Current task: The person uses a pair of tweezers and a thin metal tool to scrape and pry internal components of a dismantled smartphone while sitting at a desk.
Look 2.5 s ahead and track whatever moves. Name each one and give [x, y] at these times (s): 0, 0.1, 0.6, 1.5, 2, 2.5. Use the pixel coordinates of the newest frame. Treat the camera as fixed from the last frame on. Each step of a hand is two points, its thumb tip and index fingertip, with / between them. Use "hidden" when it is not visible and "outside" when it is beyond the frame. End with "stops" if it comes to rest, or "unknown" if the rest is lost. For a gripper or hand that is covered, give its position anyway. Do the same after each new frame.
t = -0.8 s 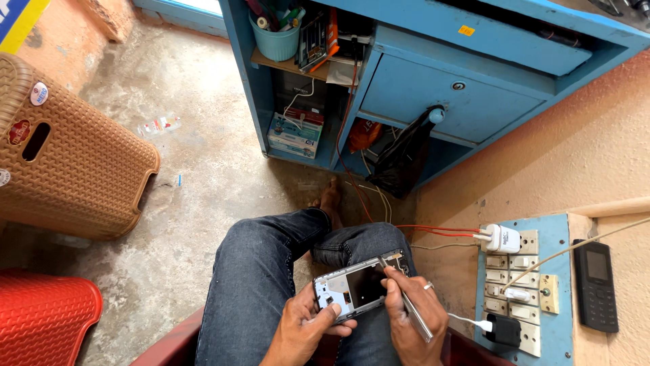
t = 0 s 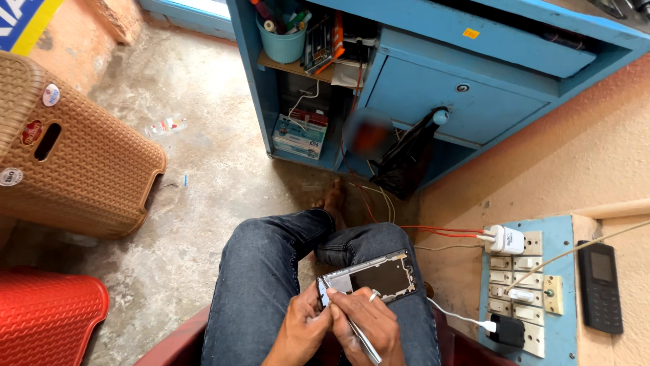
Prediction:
dismantled smartphone frame: [366, 282] [366, 281] [364, 285] [387, 317] [383, 311] [375, 304]
thin silver metal tool: [355, 330] [356, 331] [441, 305] [448, 284] [444, 313] [396, 303]
left hand: [335, 303]/[341, 286] [335, 302]/[341, 287] [333, 301]/[341, 283] [375, 296]/[383, 282] [368, 288]/[374, 273] [364, 278]/[369, 269]
right hand: [334, 306]/[334, 289] [334, 307]/[333, 290] [427, 278]/[426, 263] [424, 275]/[418, 257] [447, 302]/[433, 272] [377, 285]/[378, 267]

